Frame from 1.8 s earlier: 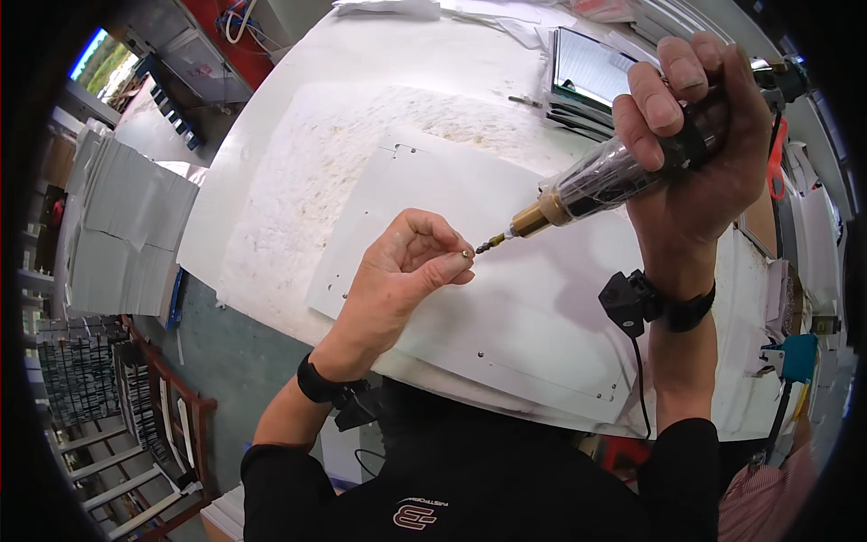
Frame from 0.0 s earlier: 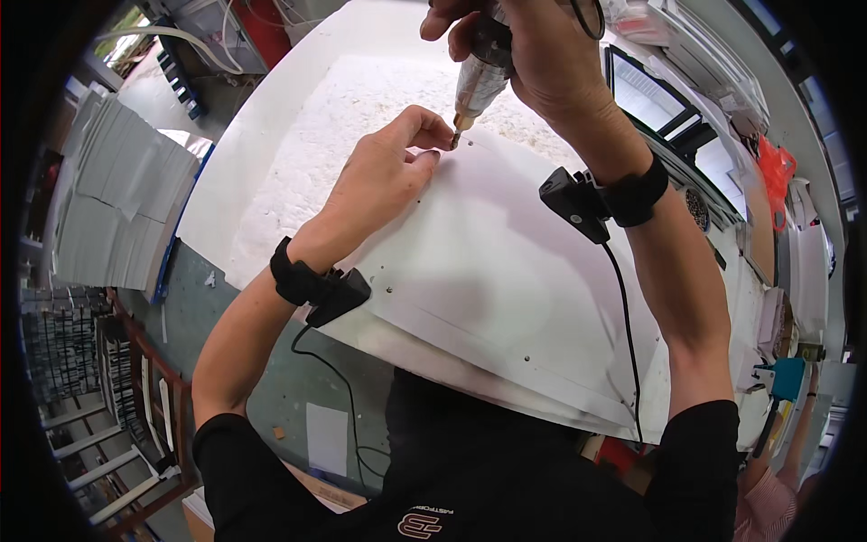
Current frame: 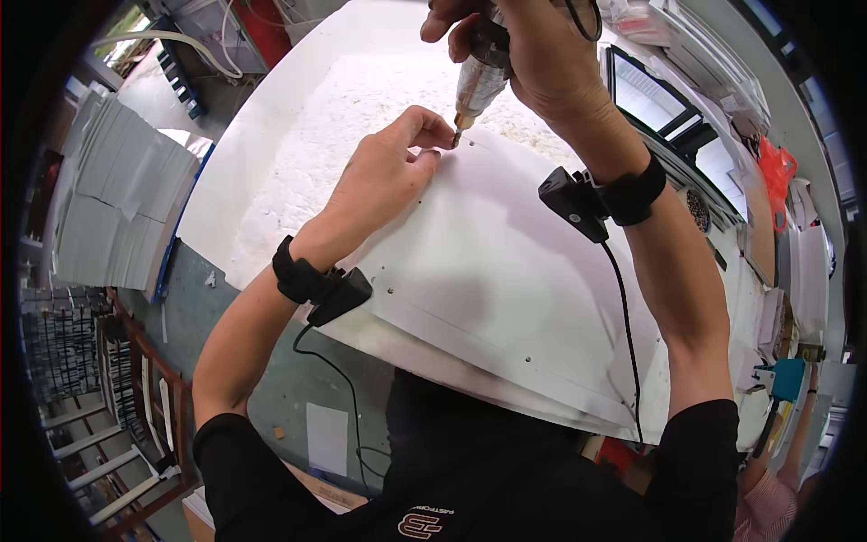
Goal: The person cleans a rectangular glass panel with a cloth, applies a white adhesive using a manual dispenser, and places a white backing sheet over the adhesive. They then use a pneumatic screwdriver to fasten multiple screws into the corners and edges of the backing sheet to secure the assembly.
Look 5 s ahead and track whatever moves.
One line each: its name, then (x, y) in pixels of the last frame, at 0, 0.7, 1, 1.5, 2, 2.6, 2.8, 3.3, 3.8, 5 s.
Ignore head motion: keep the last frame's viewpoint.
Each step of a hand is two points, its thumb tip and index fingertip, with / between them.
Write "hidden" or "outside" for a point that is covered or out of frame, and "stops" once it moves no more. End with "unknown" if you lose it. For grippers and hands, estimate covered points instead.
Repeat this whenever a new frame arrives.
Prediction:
pneumatic screwdriver: (488, 61) (476, 59) (479, 64) (540, 67) (798, 241) (827, 287) (816, 264) (812, 250) (791, 257) (732, 256)
panel with white backing sheet: (508, 278) (508, 278) (508, 278) (499, 270) (536, 265) (569, 264) stops
small metal screw: (452, 146) (450, 147) (451, 150) (473, 147) stops
left hand: (435, 153)/(444, 137) (422, 161)/(432, 135) (409, 186)/(420, 150) (464, 354)/(493, 276) (529, 355)/(534, 266) (685, 205)/(683, 199) (680, 207)/(675, 203) (690, 206)/(687, 200) (612, 247)/(609, 239) (550, 290)/(546, 290)
right hand: outside outside/(446, 9) outside/(450, 23) outside unknown

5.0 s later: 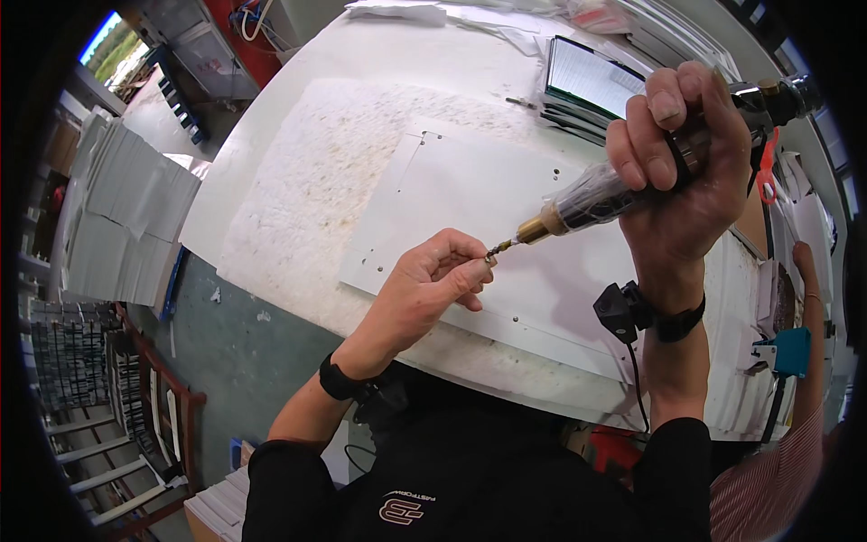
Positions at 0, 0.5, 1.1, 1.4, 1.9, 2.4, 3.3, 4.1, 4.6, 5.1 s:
pneumatic screwdriver: (637, 176) (625, 175) (620, 177) (560, 178) (321, 175) (320, 179) (320, 172) (728, 175) (739, 177) (758, 200)
small metal screw: (489, 256) (488, 256) (490, 254) (472, 261) (397, 242) (403, 242) (369, 253) hidden hidden hidden
left hand: (483, 259)/(485, 263) (481, 261)/(482, 262) (474, 259)/(477, 260) (448, 272)/(452, 263) (365, 259)/(370, 241) (366, 262)/(371, 243) (369, 270)/(357, 227) (556, 223)/(568, 212) (557, 218)/(556, 212) (569, 214)/(581, 208)
right hand: (724, 92)/(693, 98) (729, 91)/(694, 99) (734, 95)/(683, 91) (672, 54)/(619, 80) (248, 94)/(287, 145) (259, 108)/(289, 147) (257, 173)/(290, 182) (779, 123)/(748, 129) (790, 112)/(756, 125) (815, 128)/(778, 146)

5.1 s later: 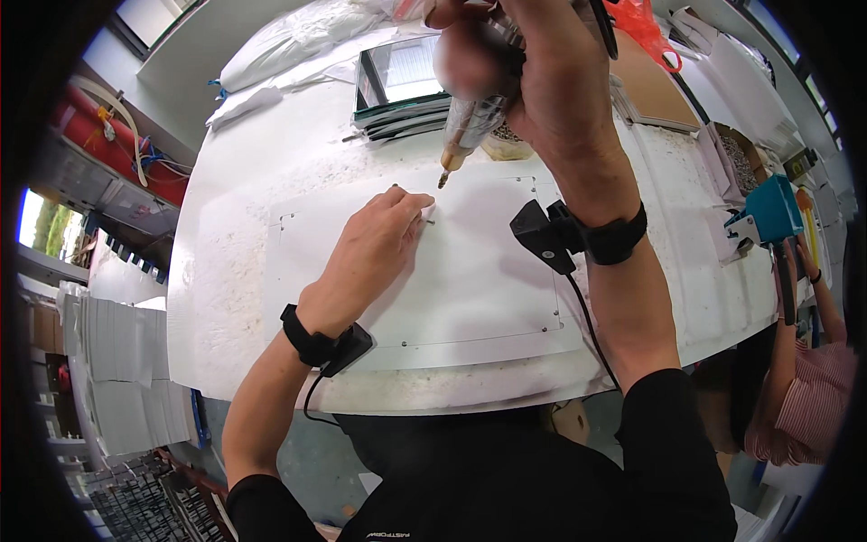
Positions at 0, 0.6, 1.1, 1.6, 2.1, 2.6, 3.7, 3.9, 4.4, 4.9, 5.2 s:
pneumatic screwdriver: (488, 88) (483, 87) (437, 128) (412, 146) (207, 226) (200, 232) (194, 246) (169, 258) (204, 309) (231, 285) (224, 289)
small metal screw: (431, 222) (420, 241) (398, 267) (405, 271) (320, 263) (318, 257) (287, 278) (290, 276) hidden hidden hidden
left hand: (418, 219)/(428, 205) (416, 249)/(404, 242) (381, 276)/(371, 265) (378, 280)/(376, 268) (284, 286)/(289, 272) (271, 287)/(284, 270) (265, 286)/(270, 260) (267, 286)/(269, 262) (281, 286)/(283, 273) (288, 298)/(294, 294) (293, 303)/(284, 275)
right hand: outside outside/(454, 4) outside/(423, 29) outside/(395, 40) (121, 170)/(156, 208) (144, 217)/(168, 232) (146, 260)/(172, 261) (122, 281)/(151, 277) (204, 330)/(194, 318) (230, 310)/(214, 308) (308, 288)/(284, 262)

